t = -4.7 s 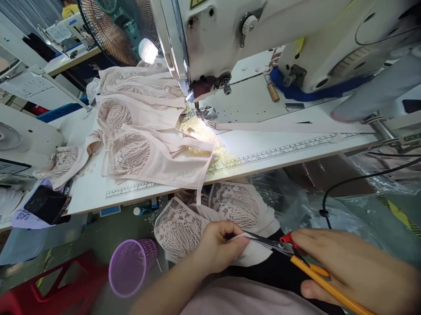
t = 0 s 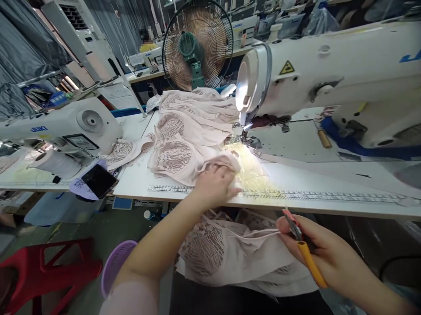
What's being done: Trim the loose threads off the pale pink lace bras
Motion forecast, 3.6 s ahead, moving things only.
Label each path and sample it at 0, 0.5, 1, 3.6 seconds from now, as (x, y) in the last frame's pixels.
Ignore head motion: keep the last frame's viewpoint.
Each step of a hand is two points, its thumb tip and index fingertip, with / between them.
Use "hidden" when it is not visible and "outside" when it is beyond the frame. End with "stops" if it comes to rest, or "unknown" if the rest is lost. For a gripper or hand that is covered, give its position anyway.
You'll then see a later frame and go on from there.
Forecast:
red and orange handled scissors: (292, 214) (273, 191) hidden (252, 218)
pale pink lace bra piece: (230, 235) (216, 220) (208, 222) (219, 206)
pale pink lace bra piece: (187, 164) (172, 163) stops
left hand: (238, 191)/(233, 177) (224, 194)/(234, 196) (215, 191)/(214, 191) (212, 196)/(215, 192)

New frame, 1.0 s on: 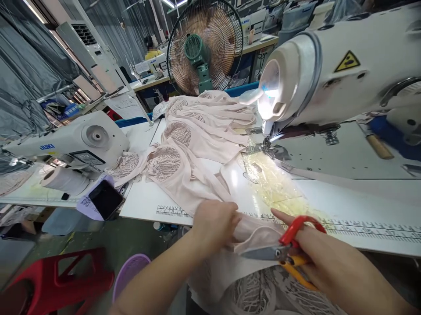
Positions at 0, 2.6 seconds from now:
pale pink lace bra piece: (230, 258) (244, 239)
left hand: (236, 216)/(234, 215) (233, 226)/(237, 220)

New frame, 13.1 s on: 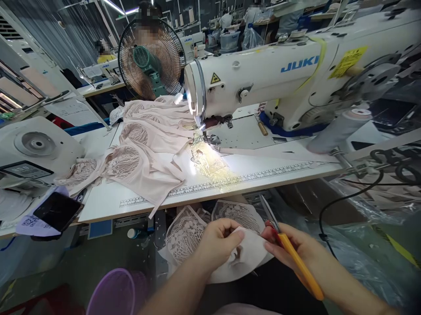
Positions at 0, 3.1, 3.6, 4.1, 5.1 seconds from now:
red and orange handled scissors: (283, 239) hidden hidden hidden (244, 219)
pale pink lace bra piece: (227, 254) (216, 266) hidden hidden hidden
pale pink lace bra piece: (141, 172) (178, 242) (218, 257) (222, 260) (217, 266)
pale pink lace bra piece: (151, 136) (164, 156) (168, 176) stops
left hand: (253, 231)/(244, 234) (110, 260)/(106, 271) (212, 233)/(216, 227) (227, 241)/(222, 251) (225, 253)/(226, 260)

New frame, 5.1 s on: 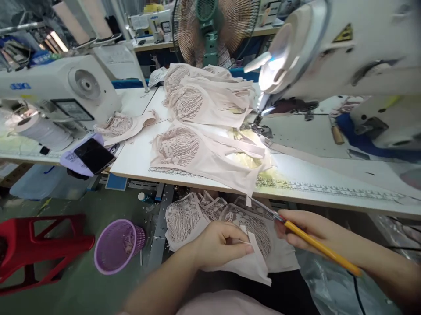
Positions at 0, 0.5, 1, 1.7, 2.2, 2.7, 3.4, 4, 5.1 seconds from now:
red and orange handled scissors: (289, 226) (295, 239) (300, 253) (324, 262) (320, 262) (315, 263) outside (357, 271) (334, 278)
pale pink lace bra piece: (240, 258) (265, 255) (271, 260) (279, 257) (282, 260) (274, 263) (328, 275) (280, 264) (278, 263)
left hand: (257, 251)/(251, 257) (266, 248)/(261, 258) (275, 249)/(264, 253) (287, 250)/(271, 263) (281, 247)/(270, 265) (283, 238)/(259, 241) (313, 249)/(302, 256) (261, 257)/(245, 261) (282, 279)/(286, 248)

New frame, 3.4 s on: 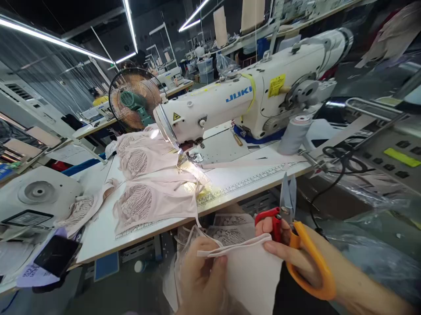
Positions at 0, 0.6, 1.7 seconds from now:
red and orange handled scissors: (291, 229) (270, 249) (263, 264)
pale pink lace bra piece: (243, 267) (233, 276) (227, 276)
left hand: (220, 252)/(224, 261) (218, 278)/(215, 291) (225, 291)/(224, 259)
right hand: (262, 241)/(261, 237) (242, 254)/(254, 256) (240, 259)/(246, 265)

